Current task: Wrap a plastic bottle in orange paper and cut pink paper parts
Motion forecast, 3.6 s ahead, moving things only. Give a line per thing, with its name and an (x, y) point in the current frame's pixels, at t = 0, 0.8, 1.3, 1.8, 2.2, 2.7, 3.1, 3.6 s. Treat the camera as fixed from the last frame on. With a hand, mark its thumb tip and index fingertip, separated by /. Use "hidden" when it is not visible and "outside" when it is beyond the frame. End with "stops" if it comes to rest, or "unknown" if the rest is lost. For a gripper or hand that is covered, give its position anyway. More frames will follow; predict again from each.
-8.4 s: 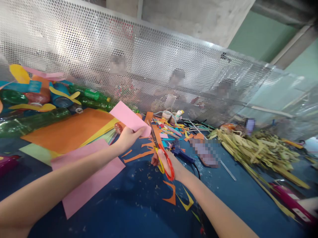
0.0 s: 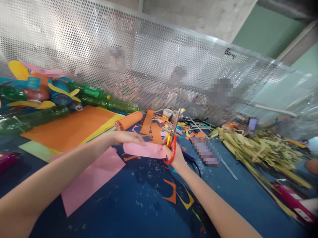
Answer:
pink paper strip: (144, 150) (146, 139) (145, 138) (145, 138) (146, 140) (148, 141) (149, 143) (147, 141)
red and yellow scissors: (172, 136) (163, 145) (162, 146) (162, 146) (163, 147) (163, 146) (162, 147) hidden
left hand: (148, 144)/(147, 149) (152, 131)/(152, 134) (152, 128)/(153, 132) (153, 129)/(153, 133) stops
right hand: (163, 147)/(164, 144) (160, 145)/(153, 148) (156, 147)/(154, 147) (159, 146)/(158, 140) (157, 147)/(158, 156) (155, 147)/(158, 156) (157, 146)/(154, 154) unknown

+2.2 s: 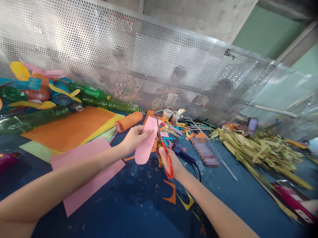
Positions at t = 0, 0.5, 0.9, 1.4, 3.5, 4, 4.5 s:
pink paper strip: (146, 140) (148, 141) (149, 143) (147, 141) (126, 136) (131, 136) (133, 141)
red and yellow scissors: (162, 147) (162, 147) (162, 147) hidden (156, 155) (160, 151) hidden
left hand: (153, 131)/(154, 135) (154, 131)/(154, 134) (154, 133)/(155, 135) (152, 131)/(153, 134) (139, 132)/(138, 136) (144, 131)/(143, 134) (146, 137)/(139, 139)

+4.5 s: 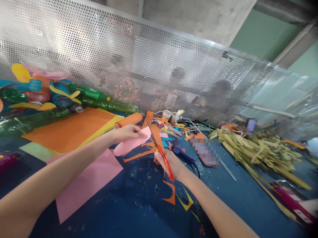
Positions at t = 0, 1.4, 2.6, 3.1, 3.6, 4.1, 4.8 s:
pink paper strip: (133, 141) (130, 138) (135, 122) (133, 117) (134, 113) (137, 111) (143, 122)
left hand: (146, 138)/(138, 140) (141, 133)/(140, 129) (150, 126)/(149, 128) (148, 124)/(147, 126) (145, 122)/(146, 123) (145, 124)/(144, 128) (147, 132)/(147, 136)

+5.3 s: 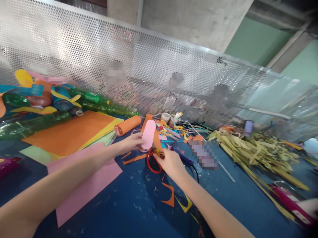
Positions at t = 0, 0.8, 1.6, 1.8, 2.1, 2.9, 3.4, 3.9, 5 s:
pink paper strip: (148, 135) (155, 141) (154, 143) (154, 143) (153, 143) (152, 141) (152, 140) (152, 140) (149, 144)
left hand: (148, 142)/(152, 139) (150, 140)/(156, 149) (154, 152)/(156, 151) (154, 152)/(156, 151) (154, 152)/(155, 152) (153, 150)/(154, 150) (152, 148)/(154, 147) (153, 149)/(153, 148) (151, 147)/(151, 143)
right hand: (155, 154)/(158, 155) (159, 144)/(160, 147) (157, 146)/(161, 144) (155, 147)/(158, 148) (156, 147)/(158, 148) (154, 149)/(156, 151) (156, 146)/(154, 149) (155, 147)/(155, 150) (150, 154)/(157, 142)

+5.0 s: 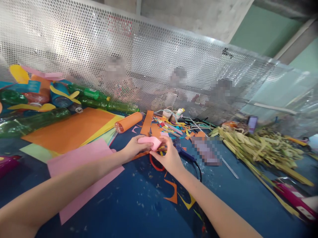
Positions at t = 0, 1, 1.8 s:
pink paper strip: (151, 141) (155, 146) (152, 149)
right hand: (152, 152)/(159, 138) (164, 142)/(166, 134) (161, 143)/(159, 142)

